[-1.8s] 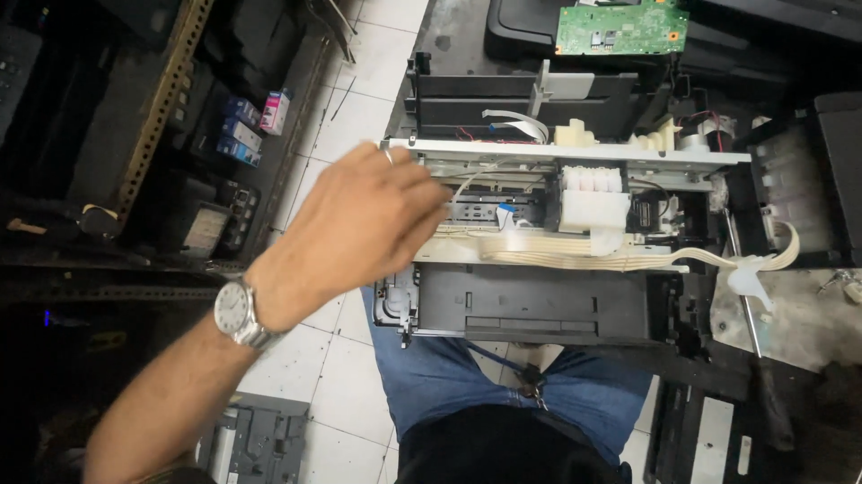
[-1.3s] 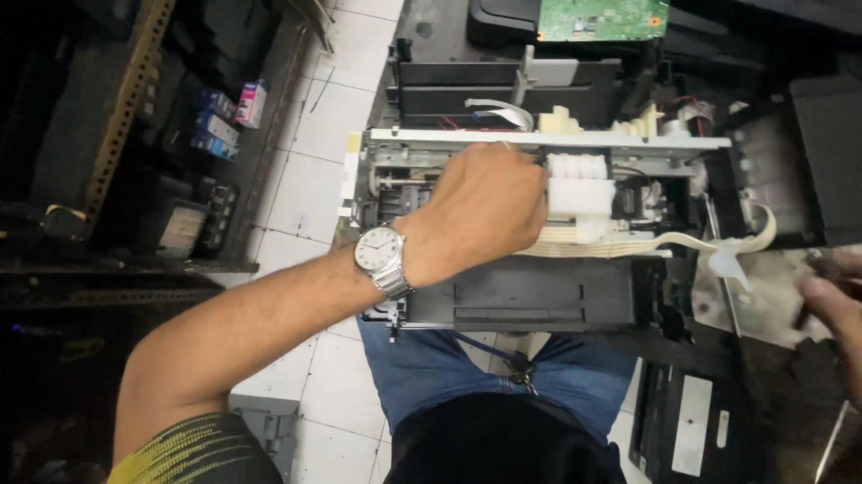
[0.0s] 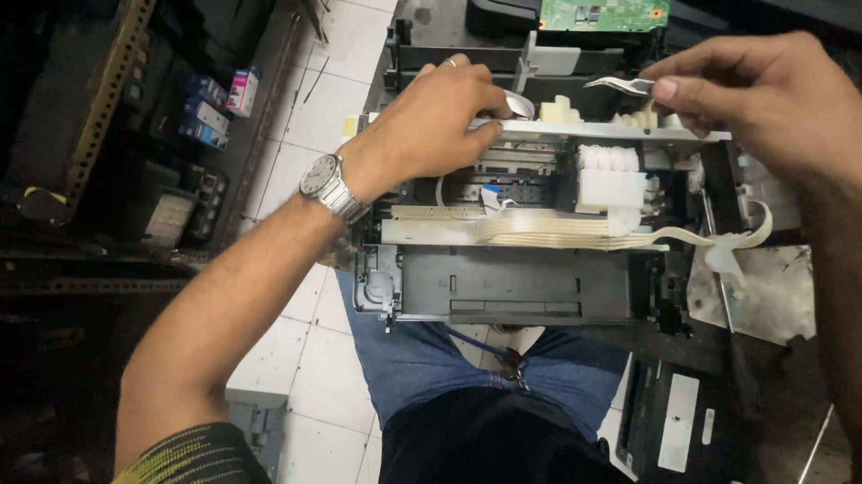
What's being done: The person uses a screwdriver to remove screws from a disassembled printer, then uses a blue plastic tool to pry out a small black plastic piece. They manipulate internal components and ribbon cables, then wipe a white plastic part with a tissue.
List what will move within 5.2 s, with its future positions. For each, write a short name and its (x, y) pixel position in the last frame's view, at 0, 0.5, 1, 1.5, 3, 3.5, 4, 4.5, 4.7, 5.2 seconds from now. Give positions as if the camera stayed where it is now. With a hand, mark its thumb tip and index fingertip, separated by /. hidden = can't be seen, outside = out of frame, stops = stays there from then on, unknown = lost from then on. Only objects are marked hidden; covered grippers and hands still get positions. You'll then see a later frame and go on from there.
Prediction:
curved metal tweezers: (638, 87) (630, 67) (624, 68) (563, 146) (573, 145) (577, 152) (573, 153) (575, 149) (575, 151) (565, 163)
left hand: (501, 126)/(505, 119) (477, 130)/(487, 114) (496, 135)/(505, 144) (488, 146)/(496, 150) (504, 140)/(501, 150) (502, 141)/(501, 130) (505, 136)/(493, 137) (504, 136)/(499, 140) (503, 136)/(500, 140) (503, 136)/(506, 135)
right hand: (655, 90)/(645, 77) (649, 74)/(639, 76) (631, 71)/(623, 59) (578, 163)/(576, 142) (575, 150)/(578, 141) (574, 158)/(578, 152) (572, 158)/(580, 152) (570, 156)/(578, 154) (570, 157)/(578, 155) (561, 168)/(563, 164)

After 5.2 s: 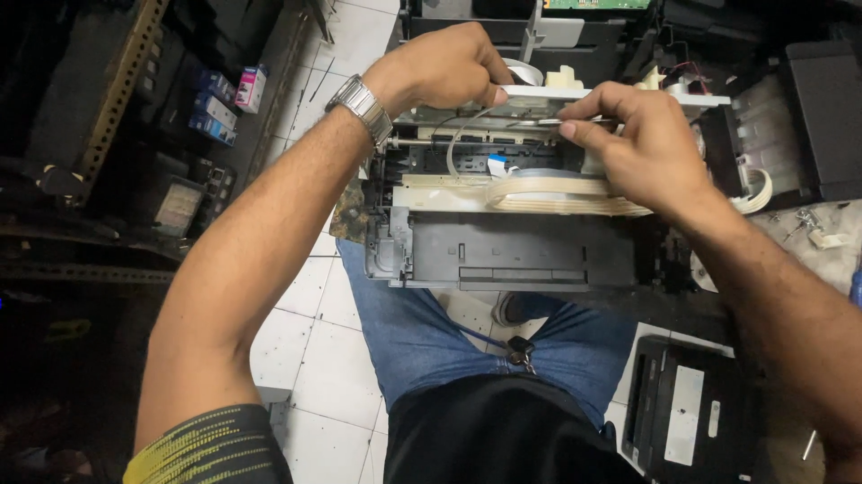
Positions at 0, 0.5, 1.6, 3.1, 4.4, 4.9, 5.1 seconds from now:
curved metal tweezers: (566, 122) (635, 81) (586, 46) (639, 101) (591, 113) (604, 107) (607, 105)
white ribbon cable with plastic clip: (523, 74) (528, 75) (519, 65) (473, 118) (472, 118) (478, 117) (495, 105)
left hand: (506, 98)/(509, 100) (508, 100)/(513, 98) (493, 45)/(503, 65) (514, 108)/(529, 86) (512, 113)/(542, 70) (524, 112)/(544, 73) (521, 71)/(536, 86)
right hand: (562, 127)/(564, 125) (639, 91)/(640, 81) (570, 60)/(568, 67) (627, 119)/(639, 100) (587, 121)/(610, 114) (593, 115)/(609, 108) (596, 111)/(608, 104)

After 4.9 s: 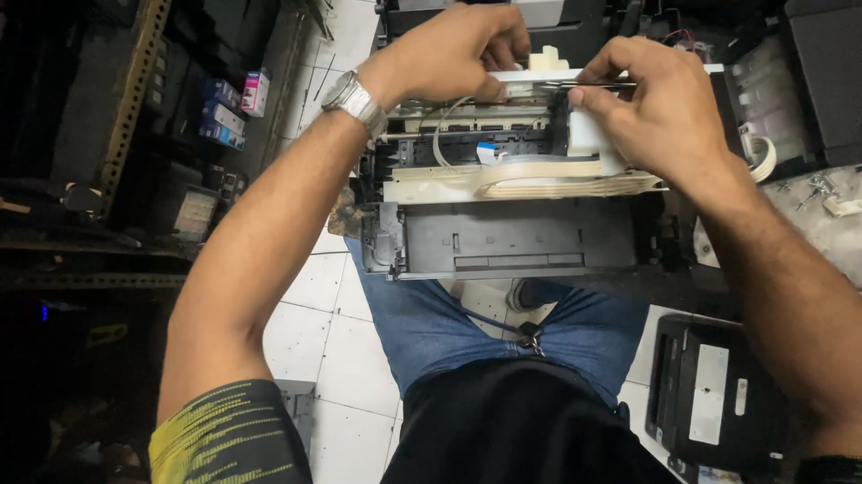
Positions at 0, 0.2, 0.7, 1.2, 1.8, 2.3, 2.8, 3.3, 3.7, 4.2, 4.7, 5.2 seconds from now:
curved metal tweezers: (585, 85) (587, 82) (584, 80) (582, 80) (578, 85) (588, 85) (635, 76) (743, 100) (777, 146) (797, 259) (778, 234) (785, 252)
white ribbon cable with plastic clip: (458, 105) (473, 92) (475, 90) (451, 106) (493, 83) (512, 93) (508, 119) (496, 126) (489, 131) (511, 128) (497, 133) (512, 34)
left hand: (503, 96)/(521, 55) (494, 56)/(514, 69) (508, 67)/(512, 68) (498, 46)/(511, 38) (457, 95)/(453, 109) (483, 115)/(478, 122) (469, 99)/(453, 120) (449, 118)/(436, 142) (410, 104)/(435, 127) (488, 116)/(476, 100) (479, 139)/(490, 101) (504, 51)/outside
right hand: (573, 94)/(589, 85) (576, 90)/(587, 81) (576, 90)/(584, 77) (575, 89)/(586, 80) (569, 90)/(583, 84) (585, 92)/(597, 84) (629, 89)/(645, 78) (759, 122)/(784, 112) (786, 172)/(806, 159) (794, 276)/(809, 269) (784, 251)/(812, 249) (828, 239)/(838, 224)

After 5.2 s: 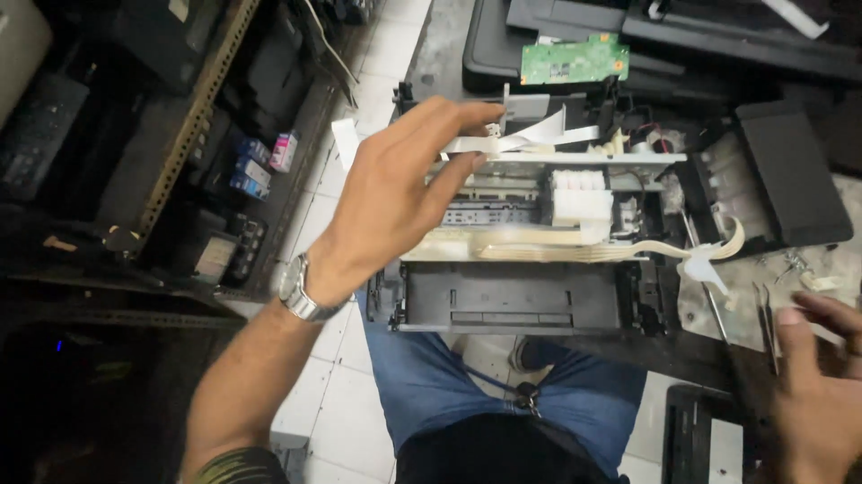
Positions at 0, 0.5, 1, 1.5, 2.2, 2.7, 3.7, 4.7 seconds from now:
white ribbon cable with plastic clip: (490, 141) (498, 149) (468, 202) (502, 216) (440, 181) (424, 181) (452, 196) (511, 180)
left hand: (485, 152)/(496, 112) (457, 156)/(433, 104) (442, 218)/(434, 205) (490, 245)/(490, 232) (434, 195)/(439, 185) (410, 181)/(413, 166) (410, 175)/(397, 179) (516, 212)/(484, 203)
right hand: (793, 313)/(801, 300) (563, 309)/(552, 312) (492, 245)/(503, 197) (511, 215)/(519, 191) (524, 297)/(505, 289) (574, 308)/(540, 281) (591, 278)/(591, 253) (551, 246)/(562, 200)

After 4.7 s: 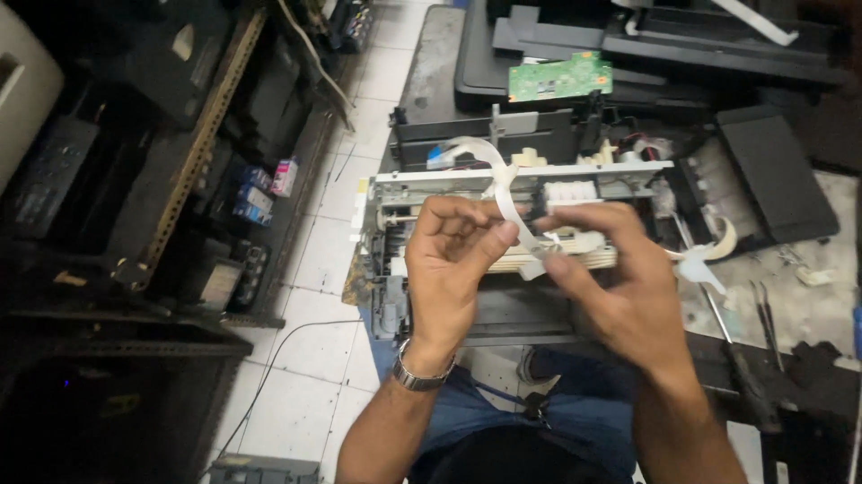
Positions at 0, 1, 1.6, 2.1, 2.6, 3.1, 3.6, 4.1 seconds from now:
white ribbon cable with plastic clip: (505, 199) (564, 157) (534, 128) (528, 128) (503, 139) (493, 145) (536, 143) (535, 134)
white tissue: hidden outside outside outside outside (737, 186) (732, 230) (771, 248)
left hand: (511, 229)/(480, 222) (539, 172)/(548, 178) (522, 114)/(553, 119) (535, 134)/(548, 110) (566, 186)/(562, 104) (627, 202)/(569, 88) (613, 185)/(619, 159) (613, 203)/(626, 149)
right hand: (547, 259)/(555, 215) (589, 216)/(591, 180) outside unknown

